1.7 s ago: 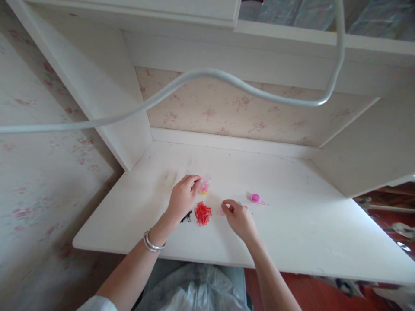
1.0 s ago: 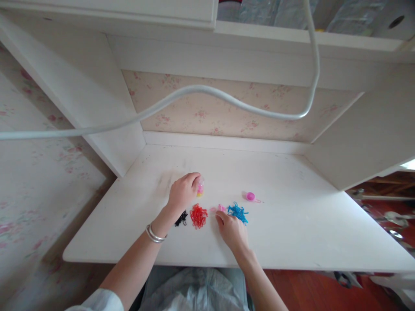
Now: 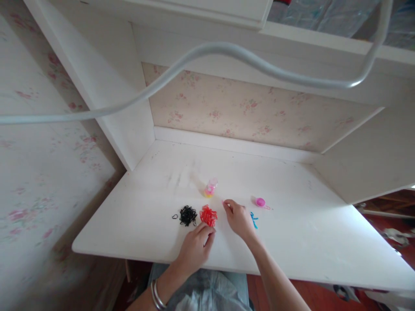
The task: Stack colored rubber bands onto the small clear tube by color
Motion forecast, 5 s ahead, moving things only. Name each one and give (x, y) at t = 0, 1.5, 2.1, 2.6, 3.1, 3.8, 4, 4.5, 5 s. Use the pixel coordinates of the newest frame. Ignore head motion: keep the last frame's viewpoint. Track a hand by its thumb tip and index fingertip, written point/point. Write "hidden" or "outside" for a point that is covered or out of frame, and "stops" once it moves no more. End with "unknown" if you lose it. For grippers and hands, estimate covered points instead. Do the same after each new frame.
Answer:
pink rubber band: hidden hidden hidden hidden hidden (228, 249) (228, 249) (222, 214) (216, 181)
left hand: (212, 233)/(217, 235) (212, 237)/(216, 238) (213, 237)/(216, 238) (212, 236)/(216, 238) (230, 223)/(228, 223) (225, 214)/(225, 213) (226, 221)/(223, 223) (228, 250)/(227, 255) (217, 182)/(216, 182)
right hand: (226, 203)/(223, 205) (212, 203)/(211, 206) (223, 180)/(219, 182) (228, 181)/(224, 183) (241, 229)/(235, 228) (236, 224)/(234, 217) (236, 222)/(231, 217) (231, 221)/(229, 219) (233, 223)/(229, 223)

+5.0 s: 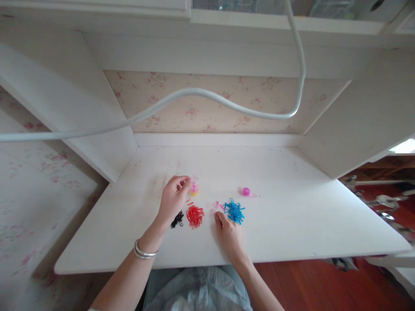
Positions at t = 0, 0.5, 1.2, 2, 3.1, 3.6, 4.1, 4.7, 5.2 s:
left hand: (190, 179)/(191, 180) (192, 177)/(194, 176) (187, 182)/(190, 180) (195, 232)/(200, 230) (210, 209)/(208, 209) (205, 206)/(207, 206) (202, 206)/(205, 206) (188, 181)/(189, 179) (188, 181)/(190, 178)
right hand: (219, 217)/(216, 217) (218, 217)/(216, 218) (218, 215)/(215, 216) (196, 178)/(195, 180) (220, 216)/(219, 206) (220, 214)/(218, 208) (221, 214)/(217, 210) (222, 215)/(219, 213) (222, 215)/(218, 214)

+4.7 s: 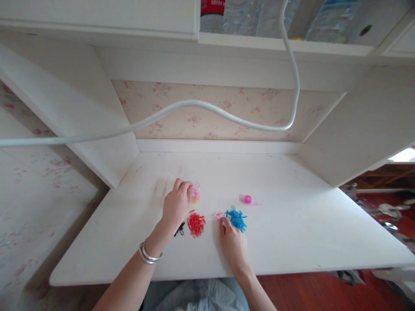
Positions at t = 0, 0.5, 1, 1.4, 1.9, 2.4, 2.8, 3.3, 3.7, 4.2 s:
left hand: (191, 188)/(192, 186) (191, 188)/(192, 185) (203, 238)/(208, 238) (200, 237)/(205, 237) (199, 237)/(205, 239) (200, 238)/(205, 239) (209, 224)/(211, 225) (213, 215)/(213, 216) (203, 200)/(203, 200) (194, 186)/(194, 186)
right hand: (224, 224)/(220, 221) (224, 223)/(220, 223) (213, 203)/(211, 204) (197, 180)/(197, 182) (194, 182)/(194, 184) (206, 186)/(205, 187) (226, 225)/(224, 226) (225, 228)/(220, 228) (222, 224)/(221, 214) (222, 224)/(221, 216)

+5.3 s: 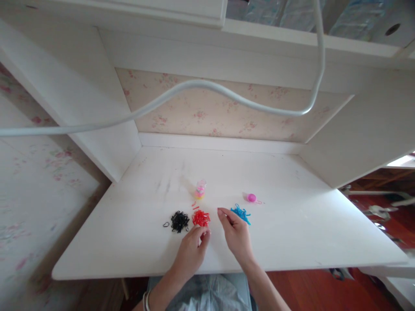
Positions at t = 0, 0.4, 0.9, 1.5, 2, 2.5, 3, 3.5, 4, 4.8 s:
pink rubber band: hidden hidden hidden hidden hidden hidden hidden hidden (215, 223) (204, 180)
left hand: (209, 232)/(212, 236) (206, 243)/(210, 246) (205, 241)/(210, 246) (223, 222)/(223, 221) (220, 220)/(220, 222) (200, 182)/(200, 183) (202, 182)/(202, 185) (204, 184)/(205, 186) (194, 193)/(197, 189) (197, 244)/(204, 244)
right hand: (220, 212)/(216, 211) (204, 181)/(202, 182) (215, 183)/(214, 182) (235, 229)/(230, 227) (232, 220)/(227, 216) (232, 219)/(228, 219) (229, 221)/(225, 220) (226, 215)/(221, 216) (220, 226)/(218, 222) (208, 181)/(206, 182)

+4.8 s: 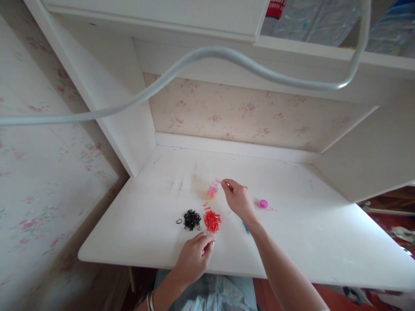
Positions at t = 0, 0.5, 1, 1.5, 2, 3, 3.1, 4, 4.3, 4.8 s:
blue rubber band: hidden hidden hidden hidden hidden (264, 227) (266, 222) (219, 178) hidden hidden
left hand: (211, 242)/(217, 244) (211, 242)/(217, 244) (230, 216)/(228, 216) (229, 215)/(231, 215) (220, 181)/(220, 183) (217, 206)/(218, 207) (220, 221)/(221, 223) (219, 246)/(224, 252) (219, 246)/(224, 251) (242, 241)/(243, 238)
right hand: (224, 183)/(221, 184) (229, 183)/(226, 183) (253, 234)/(254, 231) (257, 233)/(254, 230) (259, 234)/(256, 232) (268, 230)/(264, 230) (270, 226)/(266, 226) (221, 179)/(219, 180) (223, 180)/(221, 180) (263, 219)/(259, 219)

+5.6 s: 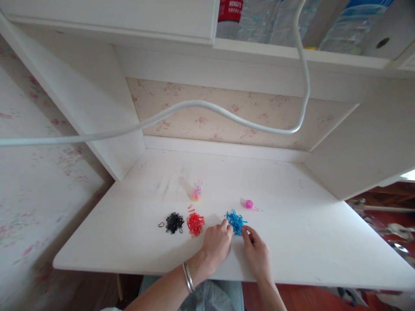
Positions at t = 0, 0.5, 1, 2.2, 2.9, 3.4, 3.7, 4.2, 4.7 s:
small clear tube: (196, 192) (196, 192) (196, 192) (196, 192) (196, 192) (196, 192) (196, 192) (198, 190) (209, 193)
left hand: (232, 233)/(232, 233) (229, 226)/(228, 227) (228, 224)/(229, 225) (231, 232)/(233, 231) (196, 181)/(197, 180) (200, 185)/(199, 178) (199, 187)/(199, 184) (202, 191)/(199, 179) (214, 197)/(212, 184)
right hand: (244, 230)/(241, 228) (245, 229)/(243, 228) (243, 230)/(242, 228) (238, 232)/(235, 230) (232, 235)/(231, 232) (234, 236)/(232, 234) (234, 237)/(231, 234) (236, 236)/(232, 233) (238, 235)/(234, 234)

